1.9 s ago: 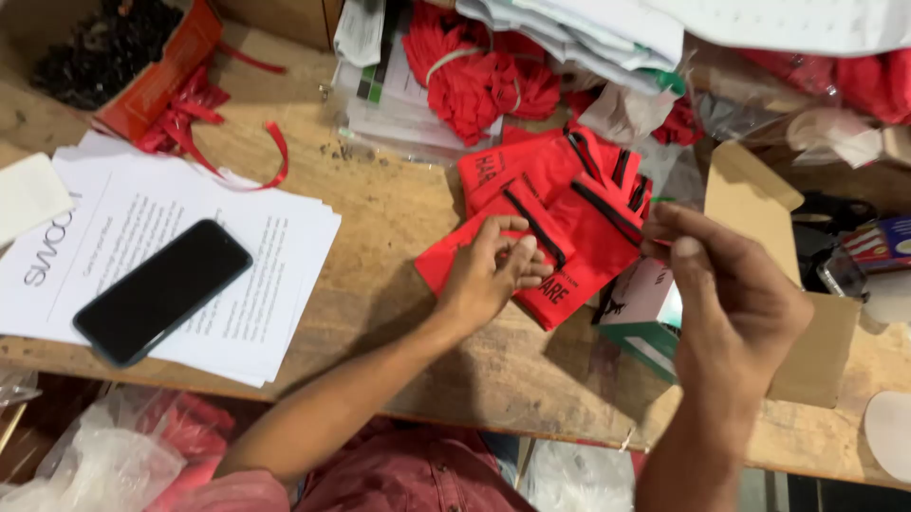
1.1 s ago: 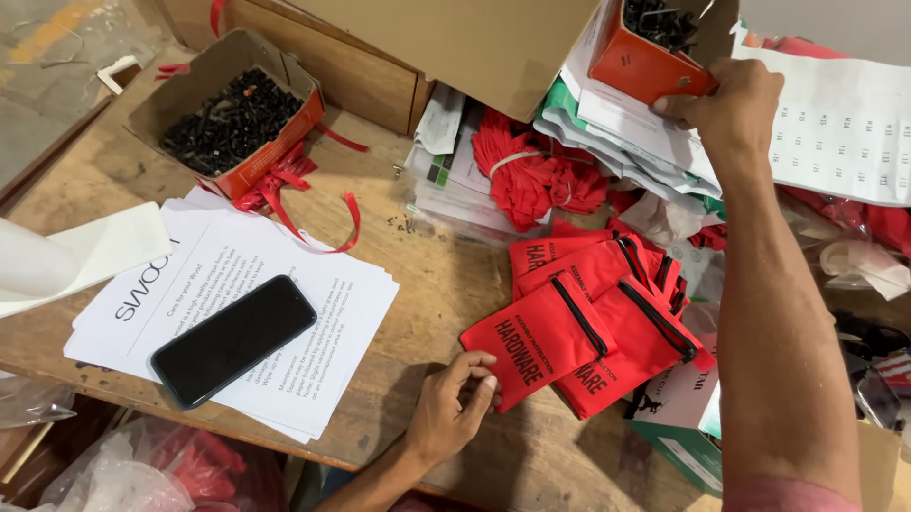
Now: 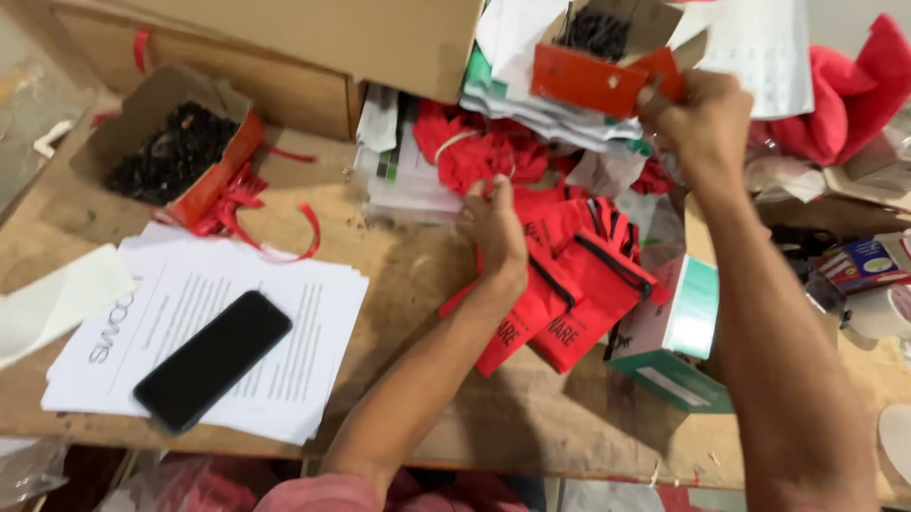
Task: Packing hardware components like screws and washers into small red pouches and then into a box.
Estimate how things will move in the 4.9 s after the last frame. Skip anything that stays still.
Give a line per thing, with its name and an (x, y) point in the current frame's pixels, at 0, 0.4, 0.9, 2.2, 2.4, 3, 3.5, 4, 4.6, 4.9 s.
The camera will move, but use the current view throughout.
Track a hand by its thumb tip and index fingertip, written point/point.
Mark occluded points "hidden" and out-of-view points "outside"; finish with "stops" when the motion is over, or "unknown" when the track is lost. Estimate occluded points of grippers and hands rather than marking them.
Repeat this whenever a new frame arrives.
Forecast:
small orange cardboard box of Allen keys: (605, 57) (624, 95) (632, 87) (372, 223) stops
red HARDWARE zip pouch: (520, 310) (520, 310) (520, 310) (520, 310) (520, 310) (483, 309) (500, 347) (443, 375) (375, 387) (372, 378)
black Allen key: hidden hidden hidden hidden hidden (492, 240) (548, 315) hidden hidden hidden
left hand: (507, 172)/(500, 170) (570, 136)/(556, 55) (601, 143)/(606, 52) (313, 311)/(318, 268) (328, 339)/(338, 303) (489, 348)/(520, 310) (508, 331)/(519, 318) (429, 377)/(428, 374) (391, 382)/(412, 347) (375, 254)/(380, 252)
right hand: (646, 92)/(652, 88) (614, 187)/(642, 110) (638, 152)/(698, 70) (391, 288)/(403, 230) (397, 237)/(383, 224) (519, 250)/(510, 236) (575, 326)/(554, 309) (528, 329)/(529, 290) (412, 425)/(436, 369) (451, 425)/(470, 376)

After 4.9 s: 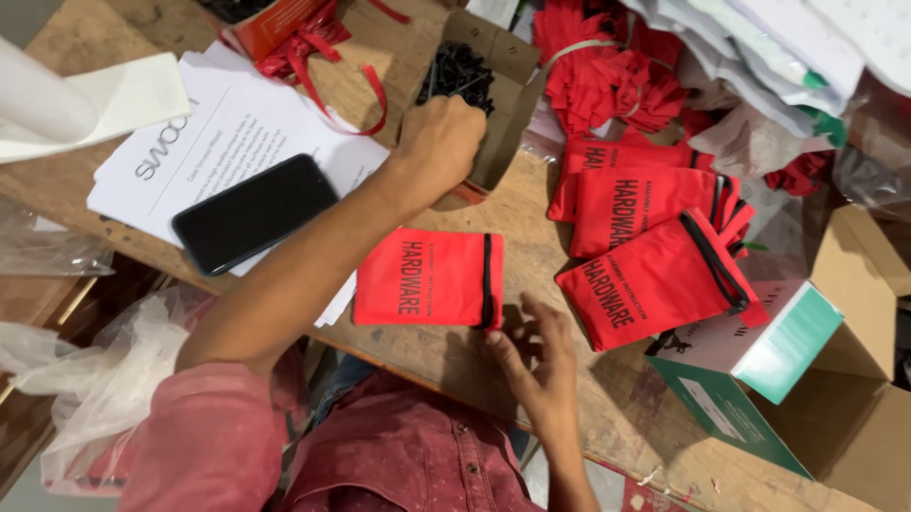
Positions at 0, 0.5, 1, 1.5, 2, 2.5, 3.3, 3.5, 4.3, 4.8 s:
red HARDWARE zip pouch: (655, 282) (655, 282) (655, 282) (675, 310) (661, 290) (557, 267) (484, 294) (487, 306) (494, 327) (494, 327)
red HARDWARE zip pouch: (641, 202) (641, 202) (641, 202) (641, 202) (641, 202) (641, 202) (641, 202) (641, 202) (674, 219) (663, 232)
black Allen key: (464, 87) (472, 154) hidden hidden hidden hidden hidden hidden hidden hidden
left hand: (462, 136)/(467, 135) (500, 135)/(492, 127) (701, 268)/(725, 246) (677, 274)/(706, 269) (618, 294)/(647, 277) (537, 291)/(559, 272) (442, 129)/(452, 120) (440, 122)/(458, 102) (695, 224)/(741, 220) (697, 200)/(705, 207)
right hand: (496, 336)/(528, 296) (560, 323)/(570, 300) (730, 320)/(764, 295) (748, 268)/(765, 259) (629, 338)/(720, 268) (554, 318)/(609, 265) (518, 307)/(529, 277) (537, 313)/(563, 285) (779, 322)/(788, 318) (773, 251)/(772, 259)

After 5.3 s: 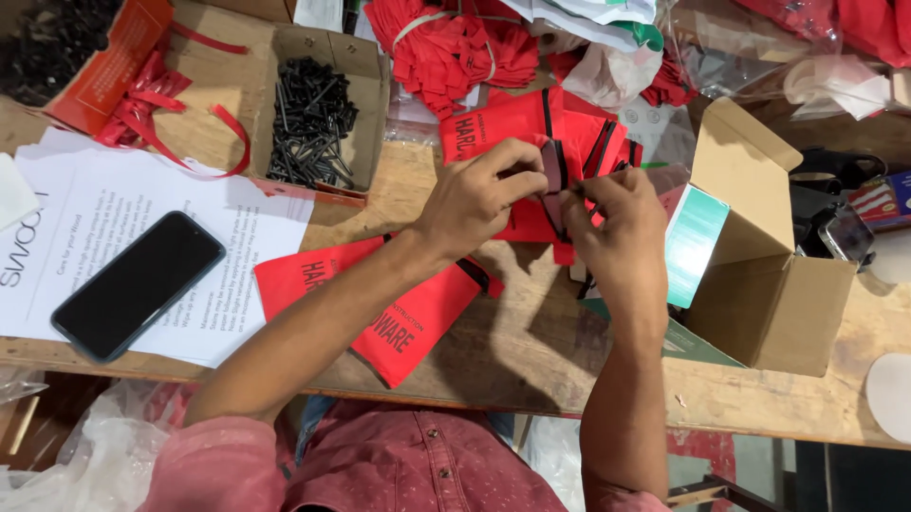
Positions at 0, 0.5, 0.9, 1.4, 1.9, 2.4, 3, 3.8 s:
red HARDWARE zip pouch: (538, 206) (527, 184) (401, 240) (376, 265) (373, 269) (366, 275) stops
red HARDWARE zip pouch: (495, 128) (495, 128) (495, 128) (495, 128) (495, 128) (495, 128) (495, 128) (526, 148)
left hand: (509, 193)/(540, 185) (485, 179)/(509, 163) (371, 257)/(390, 242) (399, 340)/(385, 275) (369, 307)/(372, 262) (337, 333)/(341, 296) (442, 231)/(468, 205) (505, 139)/(520, 140)
right hand: (566, 198)/(579, 192) (515, 240)/(562, 165) (429, 273)/(454, 215) (461, 270)/(476, 250) (365, 163)/(356, 152) (318, 157)/(316, 115) (515, 104)/(509, 79) (549, 117)/(548, 107)

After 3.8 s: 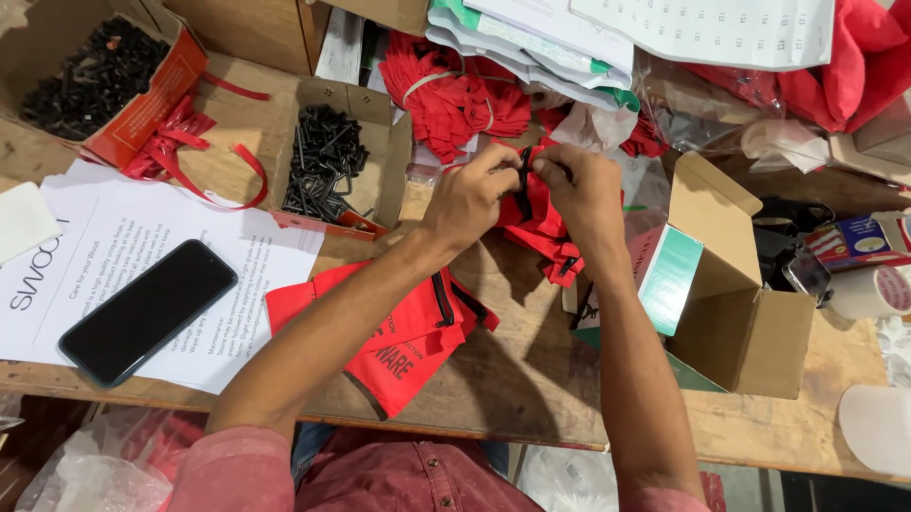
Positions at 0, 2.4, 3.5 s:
crumpled white cloth: (595, 128) hidden (65, 7)

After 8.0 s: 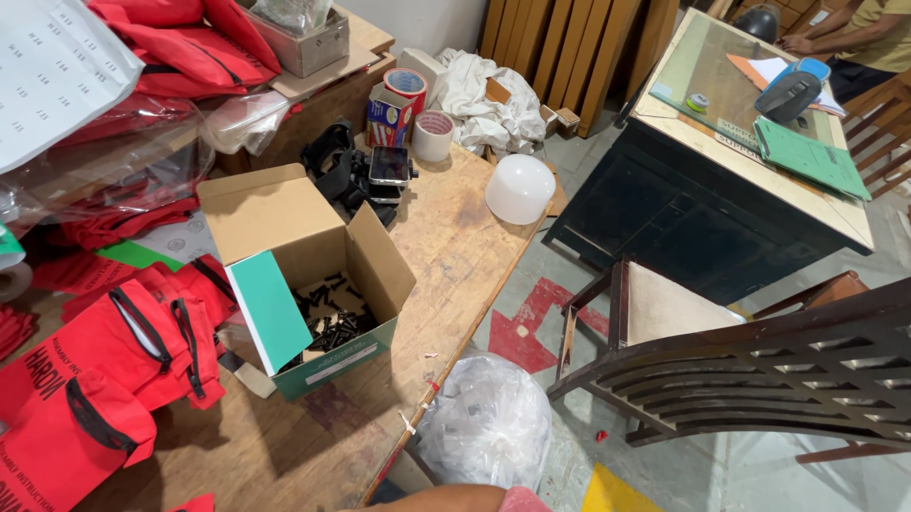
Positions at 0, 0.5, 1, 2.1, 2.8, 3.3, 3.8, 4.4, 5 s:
crumpled white cloth: hidden hidden outside hidden (101, 252) stops

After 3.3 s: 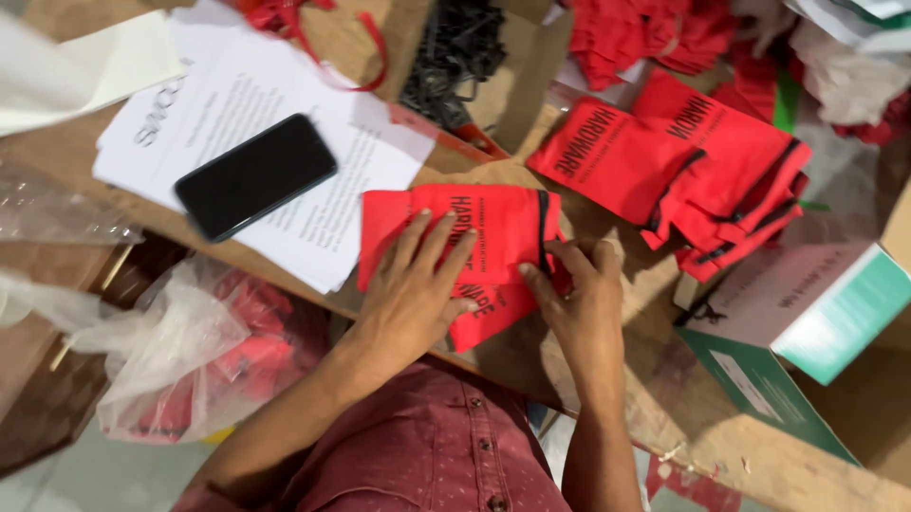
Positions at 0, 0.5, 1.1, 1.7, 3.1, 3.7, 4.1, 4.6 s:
red HARDWARE zip pouch: (481, 232) (487, 246) (448, 300) (477, 266) (483, 260) (459, 249) stops
red HARDWARE zip pouch: (615, 161) (615, 161) (615, 161) (615, 161) (615, 161) (615, 161) (623, 161) (644, 148)
black Allen key: hidden hidden hidden hidden (469, 80) (615, 155) (719, 208) (671, 161)
left hand: (470, 308)/(465, 232) (467, 269)/(491, 252) (398, 316)/(404, 313) (485, 281)/(532, 263) (450, 295)/(476, 280) (588, 230)/(598, 212) (677, 191)/(664, 180) (674, 170)/(680, 158)
right hand: (524, 269)/(549, 246) (495, 302)/(509, 274) (490, 350)/(483, 317) (616, 304)/(613, 266) (484, 73)/(483, 48) (755, 109)/(765, 103) (758, 201)/(762, 202) (687, 168)/(689, 155)

